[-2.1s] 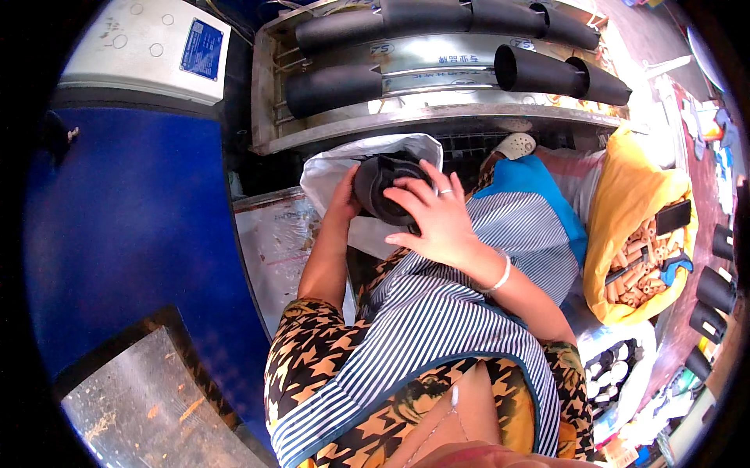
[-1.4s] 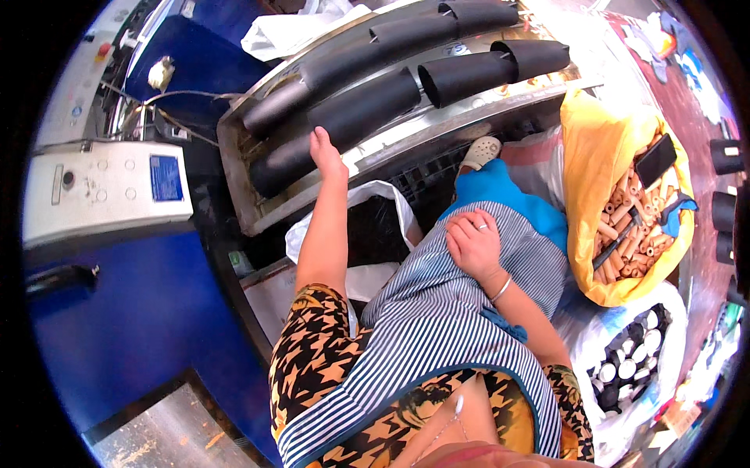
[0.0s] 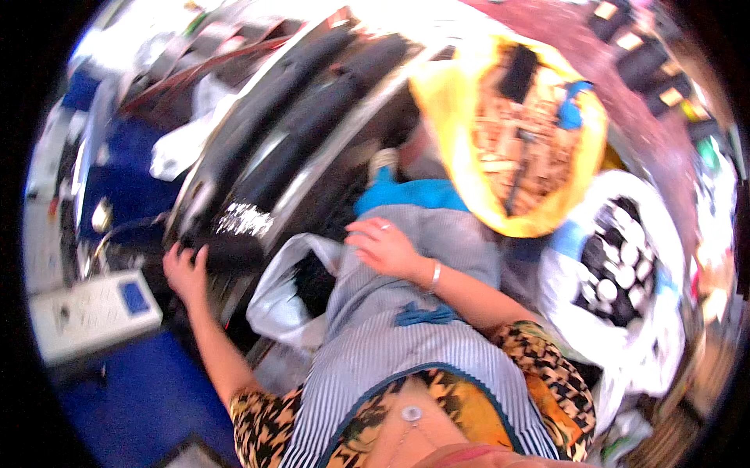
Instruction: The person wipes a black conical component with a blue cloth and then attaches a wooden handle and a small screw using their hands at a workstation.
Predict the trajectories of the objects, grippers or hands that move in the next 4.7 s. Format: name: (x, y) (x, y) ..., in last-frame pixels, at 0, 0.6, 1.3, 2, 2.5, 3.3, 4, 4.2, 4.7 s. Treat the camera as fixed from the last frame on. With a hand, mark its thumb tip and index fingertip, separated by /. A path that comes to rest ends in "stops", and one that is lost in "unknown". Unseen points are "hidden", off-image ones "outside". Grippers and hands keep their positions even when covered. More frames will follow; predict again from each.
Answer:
black conical jug body: (225, 254) (233, 236) (241, 254) (242, 253) (229, 260) (235, 229) (247, 217) (251, 218) (277, 252)
blue and grey cloth: (573, 105) (596, 104) (309, 218) (242, 240) (247, 248) (272, 176) (268, 171) (291, 241) (294, 168)
left hand: (202, 251)/(191, 254) (212, 226)/(190, 214) (229, 259)/(205, 239) (232, 264)/(203, 239) (230, 250)/(215, 246) (201, 275)/(196, 269) (219, 277)/(228, 257) (228, 257)/(243, 236) (214, 270)/(235, 246)
right hand: (362, 253)/(354, 241) (581, 108)/(591, 111) (328, 185)/(332, 189) (236, 211)/(234, 220) (233, 284)/(228, 261) (259, 193)/(275, 169) (261, 155)/(255, 151) (277, 203)/(260, 210) (305, 146)/(277, 138)

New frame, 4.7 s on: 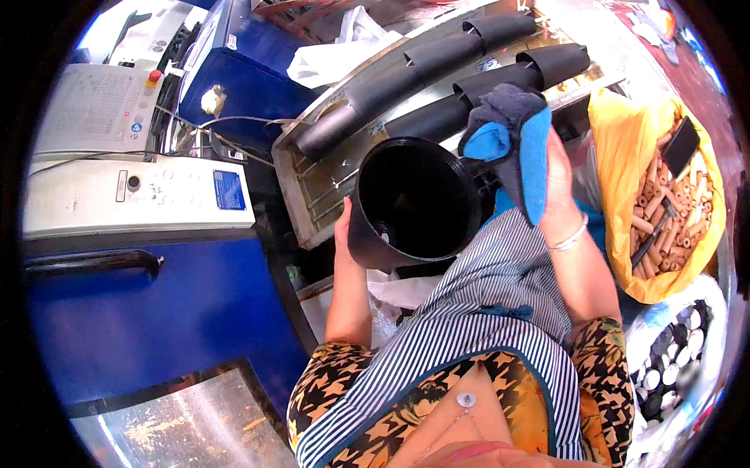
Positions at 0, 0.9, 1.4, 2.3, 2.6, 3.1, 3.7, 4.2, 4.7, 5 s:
black conical jug body: (410, 205) (573, 227) (566, 253) (556, 281) (561, 288) (565, 282) (505, 152) (510, 170) (502, 165) (499, 167)
blue and grey cloth: (511, 143) (651, 267) (688, 226) stops
wooden handle: hidden hidden hidden (538, 276) (529, 283) (536, 263) (470, 189) (476, 212) (471, 209) (468, 209)
black and white round lid: hidden hidden hidden hidden hidden hidden (651, 365) (560, 204) (553, 206) (551, 204)
left hand: (342, 198)/(373, 182) (504, 205)/(501, 187) (520, 229)/(520, 213) (514, 220)/(521, 243) (515, 232)/(523, 251) (520, 268)/(529, 246) (472, 190)/(487, 186) (493, 209)/(511, 212) (491, 209)/(505, 205) (491, 209)/(504, 206)
right hand: (527, 127)/(493, 102) (655, 245)/(648, 211) (670, 188)/(674, 185) (541, 291)/(549, 267) (528, 294)/(535, 278) (663, 333)/(669, 336) (643, 366)/(657, 360) (568, 209)/(593, 193) (575, 229)/(556, 192) (567, 234)/(565, 183)

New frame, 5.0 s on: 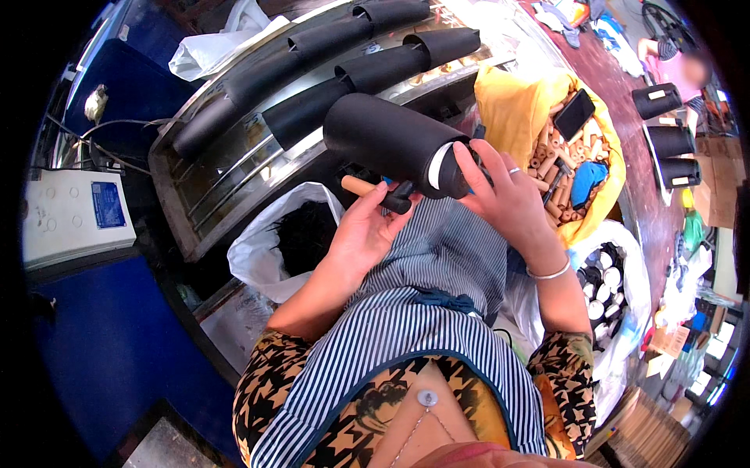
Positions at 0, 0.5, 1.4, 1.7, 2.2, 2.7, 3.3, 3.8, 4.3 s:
black conical jug body: (390, 138) (407, 146) (424, 139) (463, 223) (450, 235) (479, 253) (486, 232) (485, 243) (452, 284)
wooden handle: (359, 186) (369, 187) (385, 191) (433, 190) (426, 206) (428, 202) (438, 155) (441, 152) (436, 197)
black round base cap: hidden hidden hidden hidden hidden (534, 266) (563, 254) (560, 273) (527, 309)
left hand: (384, 183)/(397, 179) (391, 187)/(406, 185) (414, 202)/(401, 175) (420, 201)/(431, 179) (404, 213)/(419, 194) (401, 216)/(394, 185) (396, 163)/(402, 151) (404, 151)/(413, 146) (407, 178)/(411, 185)
right hand: (468, 197)/(464, 147) (475, 201)/(458, 172) (472, 205)/(443, 214) (510, 304)/(512, 301) (490, 373)/(502, 373) (532, 281)/(542, 259) (573, 283)/(571, 243) (537, 334)/(557, 276) (513, 372)/(524, 335)

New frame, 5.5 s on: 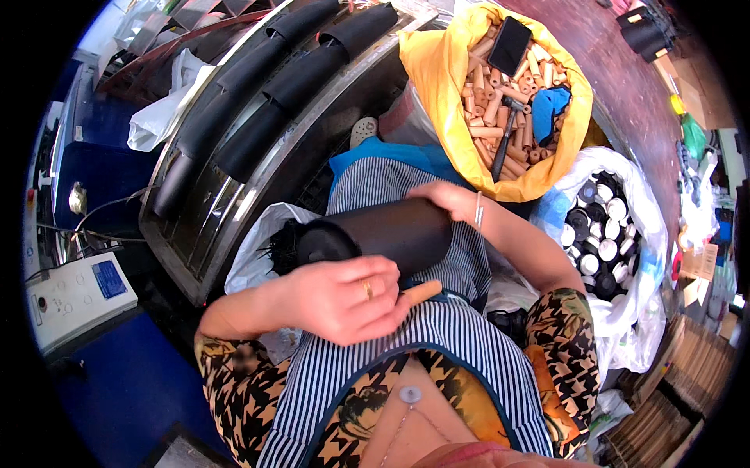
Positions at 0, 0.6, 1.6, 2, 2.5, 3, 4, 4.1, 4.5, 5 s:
black conical jug body: (381, 238) (632, 112) hidden hidden hidden hidden hidden hidden hidden hidden
black conical jug body: hidden hidden hidden hidden hidden (276, 296) (274, 302) (274, 291) (264, 238) (274, 234)
wooden handle: (422, 292) (634, 171) hidden hidden hidden hidden hidden hidden hidden hidden
black and white round lid: (325, 245) (688, 112) hidden hidden hidden hidden hidden hidden hidden hidden
left hand: (380, 298)/(392, 296) (388, 159)/(387, 138) (368, 163)/(363, 152) (245, 256)/(244, 254) (318, 282)/(323, 282) (288, 288)/(283, 285) (253, 324)/(260, 319) (242, 297)/(250, 293) (257, 240)/(267, 232) (251, 239)/(260, 228)
right hand: (411, 181)/(404, 188) (657, 163)/(643, 157) (388, 186)/(376, 181) (341, 223)/(333, 215) (343, 214)/(335, 208) (341, 216)/(335, 207) (292, 272)/(272, 274) (293, 286)/(269, 280) (290, 257)/(276, 238) (326, 199)/(324, 188)

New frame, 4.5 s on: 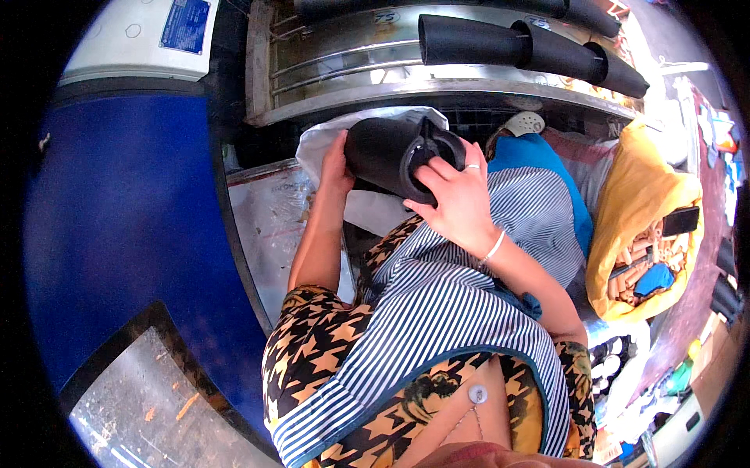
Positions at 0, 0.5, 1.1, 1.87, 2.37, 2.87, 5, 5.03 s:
black conical jug body: (398, 157) (392, 152) (353, 41) (333, 49) stops
black conical jug body: (592, 18) (592, 18) (592, 18) (592, 18) (592, 18) outside (580, 124) (588, 127)
blue and grey cloth: (654, 280) (654, 280) (654, 280) (654, 280) (654, 280) (654, 280) (677, 275) (680, 276)
left hand: (342, 131)/(358, 131) (337, 125)/(357, 122) (292, 59)/(295, 61) (509, 7)/outside outside outside (509, 44)/(486, 13) (507, 41)/(483, 12)
right hand: (412, 205)/(415, 171) (501, 186)/(507, 173) (502, 192)/(508, 192) (478, 218)/(485, 213) (454, 236)/(446, 216) (467, 229)/(465, 214) (682, 279)/(674, 279) (685, 280)/(678, 281)

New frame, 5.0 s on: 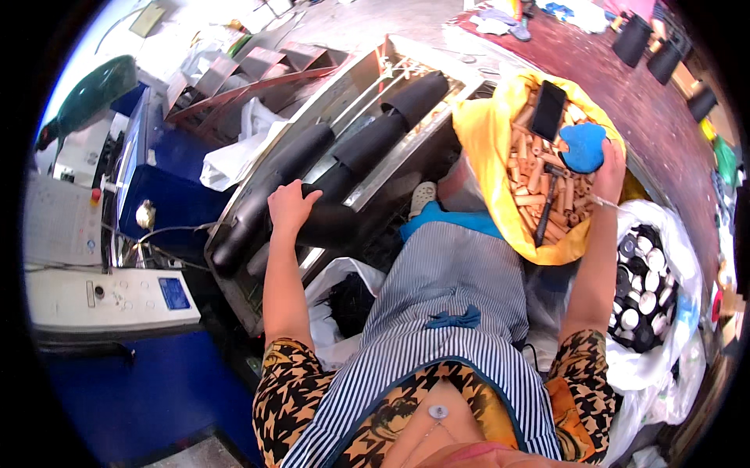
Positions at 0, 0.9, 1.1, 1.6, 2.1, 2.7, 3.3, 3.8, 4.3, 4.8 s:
black conical jug body: (326, 222) (305, 231) (307, 224) (317, 247) (416, 175) (611, 84) (667, 106) (665, 111) (613, 193) (492, 213)
blue and grey cloth: (584, 147) (362, 176) (367, 199) (379, 155) (538, 176) (605, 185) stops
left hand: (316, 194)/(298, 190) (358, 277)/(337, 274) (349, 265)/(326, 262) (283, 251)/(303, 252) (325, 155)/(339, 154) (604, 8)/(591, 33) (667, 49)/(670, 61) (666, 54)/(664, 64) (598, 111)/(595, 125) (403, 203)/(405, 190)
right hand: (601, 139)/(598, 149) (355, 165)/(369, 159) (369, 185)/(353, 192) (385, 180)/(377, 166) (566, 157)/(542, 150) (619, 141)/(674, 90) (688, 111)/(709, 103) (681, 117)/(705, 107) (580, 211)/(583, 191) (562, 162)/(561, 155)

